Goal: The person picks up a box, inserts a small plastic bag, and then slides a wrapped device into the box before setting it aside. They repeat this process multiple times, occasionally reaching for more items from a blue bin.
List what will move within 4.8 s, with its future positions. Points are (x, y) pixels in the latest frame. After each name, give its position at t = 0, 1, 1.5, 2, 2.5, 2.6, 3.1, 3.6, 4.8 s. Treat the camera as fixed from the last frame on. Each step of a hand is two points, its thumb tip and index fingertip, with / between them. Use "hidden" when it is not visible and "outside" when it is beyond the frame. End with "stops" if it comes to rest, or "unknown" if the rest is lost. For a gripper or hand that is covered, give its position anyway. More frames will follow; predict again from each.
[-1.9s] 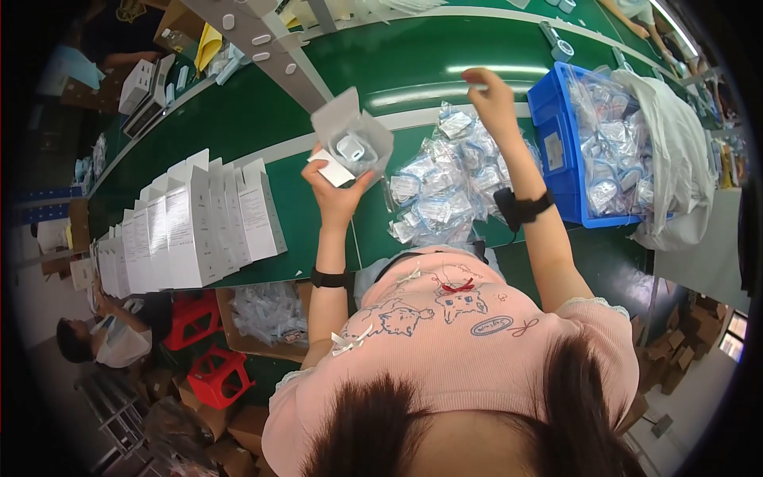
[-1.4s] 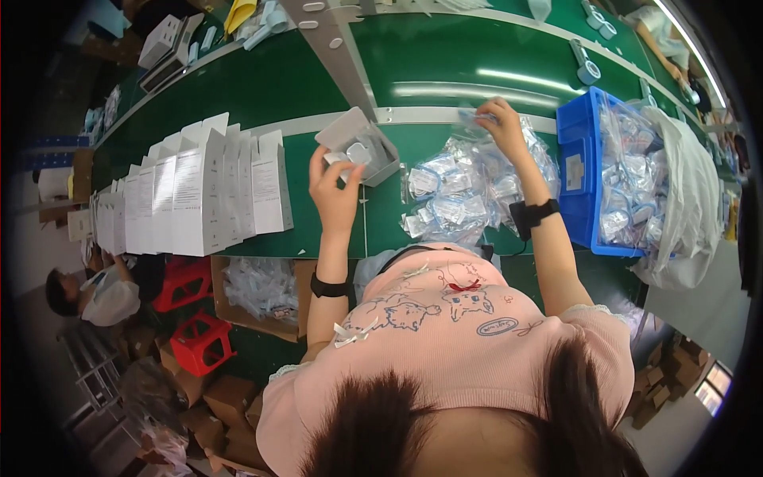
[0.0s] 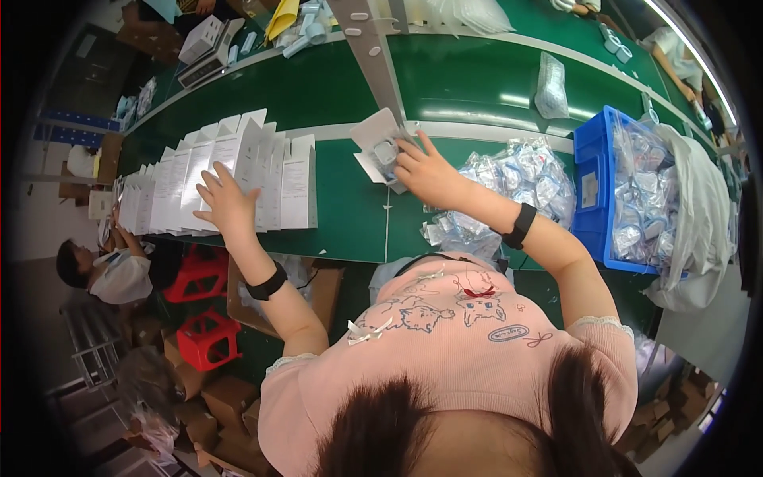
white cardboard box: (384, 149) (388, 151) (386, 149) (383, 145) (381, 138) (389, 122) outside (303, 16) (303, 16)
white cardboard box: (232, 169) (325, 179) (349, 194) (349, 194) (349, 194) (349, 194) (358, 207) (372, 182) (404, 166)
bubble-wrapped handheld fan: (551, 86) (551, 86) (551, 86) (551, 86) (551, 86) (551, 86) (551, 86) (460, 69) (430, 146)
small plastic accessory bag: (403, 149) (403, 162) (405, 161) (403, 161) (404, 157) (415, 145) (435, 13) (407, 33) hidden
left hand: (247, 190)/(218, 168) (336, 206)/(290, 187) (403, 189)/(391, 174) (390, 170)/(387, 167) (414, 186)/(416, 165) (416, 178)/(421, 156) (359, 204)/(337, 182) (385, 204)/(348, 160) (434, 195)/(386, 168)
right hand: (416, 178)/(404, 166) (416, 181)/(422, 129) (403, 190)/(399, 132) (401, 189)/(400, 138) (403, 179)/(404, 134) (409, 172)/(412, 129) (418, 29)/(451, 11) (449, 61)/(475, 40) (455, 139)/(448, 116)

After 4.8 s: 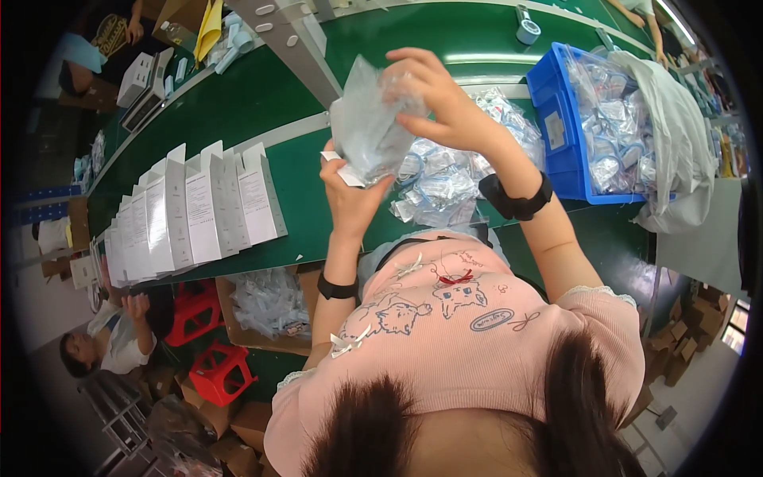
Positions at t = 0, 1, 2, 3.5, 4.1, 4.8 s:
white cardboard box: (358, 149) (335, 154) (341, 142) (317, 17) stops
white cardboard box: (259, 197) (259, 197) (258, 189) (361, 156) (359, 150) (345, 156)
bubble-wrapped handheld fan: (376, 119) (343, 154) (346, 148) hidden hidden hidden
bubble-wrapped handheld fan: hidden (439, 24) (439, 24) (435, 32) (393, 88) (350, 152)
small plastic accessory bag: hidden (494, 123) (363, 157) hidden hidden hidden
left hand: (397, 171)/(341, 156) (340, 170)/(328, 165) (282, 211)/(259, 185) (374, 179)/(346, 146) (387, 170)/(335, 156) (361, 172)/(343, 158)
right hand: (404, 107)/(391, 85) (501, 134)/(500, 114) (373, 175)/(364, 125) (469, 8)/(462, 2) (406, 124)/(395, 99) (498, 128)/(504, 109)

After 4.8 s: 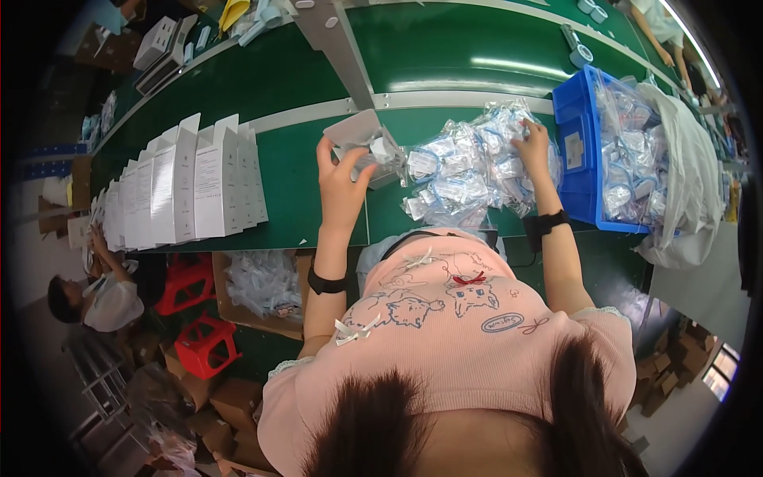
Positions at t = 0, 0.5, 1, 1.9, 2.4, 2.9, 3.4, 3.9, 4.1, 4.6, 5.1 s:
white cardboard box: (364, 149) (367, 151) (361, 143) (358, 141) (417, 76) (405, 0) (376, 15) stops
white cardboard box: (216, 181) (216, 181) (216, 181) (216, 181) (242, 165) (352, 179) (366, 172) (393, 145) (376, 146) (395, 124) (344, 142)
bubble-wrapped handheld fan: (379, 150) (364, 153) hidden hidden hidden hidden hidden hidden hidden hidden hidden
bubble-wrapped handheld fan: hidden hidden (494, 12) (494, 12) (494, 12) (494, 12) (460, 29) (433, 46) (432, 61) (413, 120) (348, 154)
small plastic accessory bag: (513, 125) (493, 123) (365, 154) (375, 155) (430, 108) (411, 34) (391, 31) hidden hidden hidden hidden
left hand: (377, 167)/(361, 151) (357, 149)/(346, 149) (349, 148)/(346, 145) (318, 161)/(303, 145) (264, 219)/(235, 175) (351, 177)/(320, 145) (373, 195)/(354, 146) (415, 161)/(365, 134) (402, 165)/(355, 141) (403, 157)/(362, 143) (359, 161)/(335, 146)
right hand: (514, 137)/(523, 119) (503, 134)/(502, 120) (389, 168)/(381, 159) (389, 195)/(370, 167) (409, 127)/(428, 80) (410, 42)/(429, 2) (468, 27)/(480, 16) (434, 82)/(471, 56) (417, 110)/(437, 65) (464, 139)/(462, 114) (491, 167)/(498, 154)

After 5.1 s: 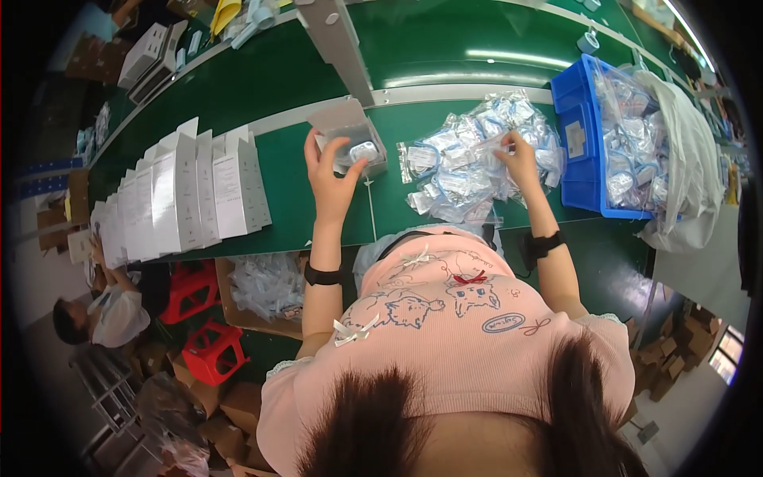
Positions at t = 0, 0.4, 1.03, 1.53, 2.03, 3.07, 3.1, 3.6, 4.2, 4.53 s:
white cardboard box: (349, 140) (350, 142) (338, 143) outside (382, 18) stops
white cardboard box: (174, 193) (174, 193) (170, 196) (358, 164) (369, 171) (408, 173) (415, 175) (424, 164) (372, 134) (368, 133)
bubble-wrapped handheld fan: (361, 151) (353, 149) (341, 146) hidden hidden hidden hidden hidden hidden hidden
bubble-wrapped handheld fan: hidden (539, 35) (539, 35) (539, 35) (515, 49) (446, 85) (443, 89) (447, 105) (378, 144) (375, 142)
small plastic accessory bag: (491, 149) (357, 147) (365, 169) (453, 25) (416, 38) hidden hidden hidden hidden hidden
left hand: (364, 159)/(339, 144) (342, 141)/(330, 141) (188, 213)/(159, 179) (372, 206)/(337, 156) (381, 180)/(354, 140) (418, 174)/(386, 123) (422, 172)/(386, 125) (449, 171)/(401, 132) (386, 164)/(354, 141) (374, 152)/(363, 145)
right hand: (495, 160)/(502, 146) (382, 156)/(370, 145) (369, 185)/(362, 114) (446, 30)/outside (517, 22)/(532, 17) (517, 31)/(506, 19) (511, 34)/(500, 23) (461, 78)/(460, 52) (517, 109)/(527, 101) (512, 106)/(514, 97)

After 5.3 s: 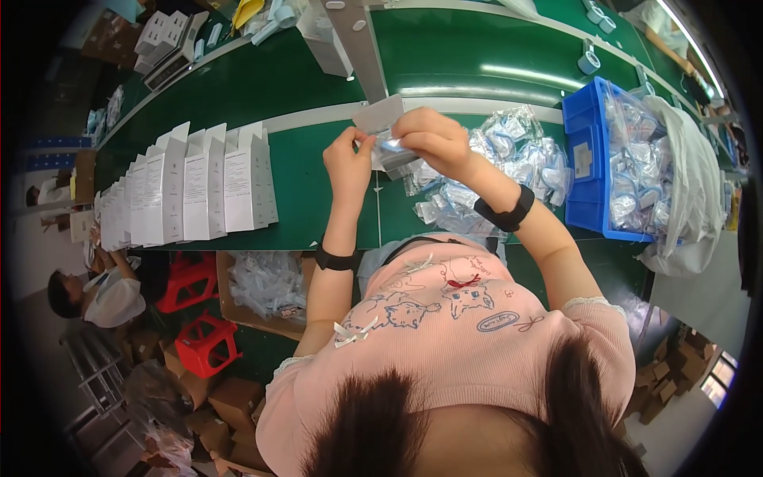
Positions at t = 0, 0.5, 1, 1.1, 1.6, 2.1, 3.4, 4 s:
white cardboard box: (389, 137) (394, 138) (468, 41) (472, 18) (404, 20) stops
white cardboard box: (248, 180) (248, 180) (326, 180) (357, 182) stops
small plastic accessory bag: (392, 147) (405, 155) (471, 50) (474, 25) (447, 15) (447, 15) hidden hidden
left hand: (371, 137)/(362, 141) (279, 160)/(242, 144) (344, 206)/(313, 171) (368, 206)/(333, 173) (378, 180)/(340, 153) (376, 174)/(340, 149) (372, 171)/(340, 151) (369, 171)/(339, 152)
right hand: (407, 149)/(406, 142) (411, 171)/(407, 119) (458, 74)/(481, 49) (460, 48)/(488, 25) (492, 136)/(497, 112) (502, 202)/(506, 182) (502, 197)/(508, 178) (634, 242)/(653, 253)

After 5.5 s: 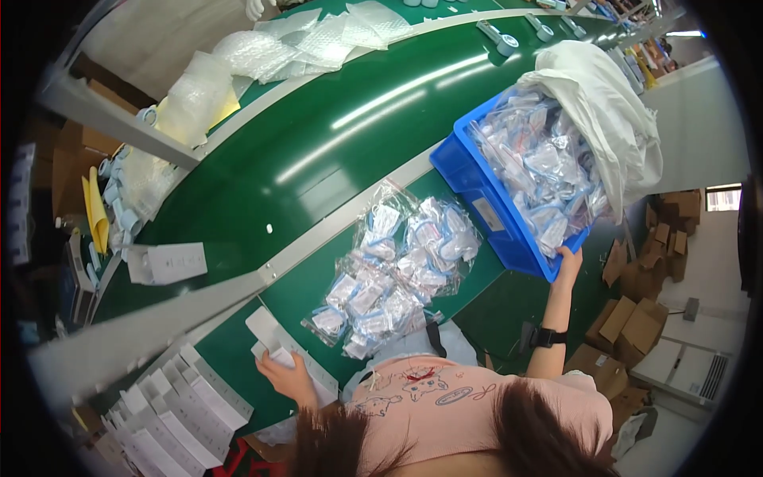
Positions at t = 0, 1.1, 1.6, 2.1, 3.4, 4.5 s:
white cardboard box: (292, 355) (277, 337) (290, 354) (293, 353) (285, 350) (267, 337)
left hand: (292, 353)/(266, 352) (300, 348)/(276, 346) (291, 349)/(267, 350) (296, 339)/(265, 340) (279, 350)/(237, 352) (296, 340)/(253, 350)
right hand: (560, 248)/(566, 236) (567, 258)/(571, 246) (587, 205)/(578, 206) (585, 190)/(585, 200) (405, 299)/(391, 284) (397, 298)/(385, 291)

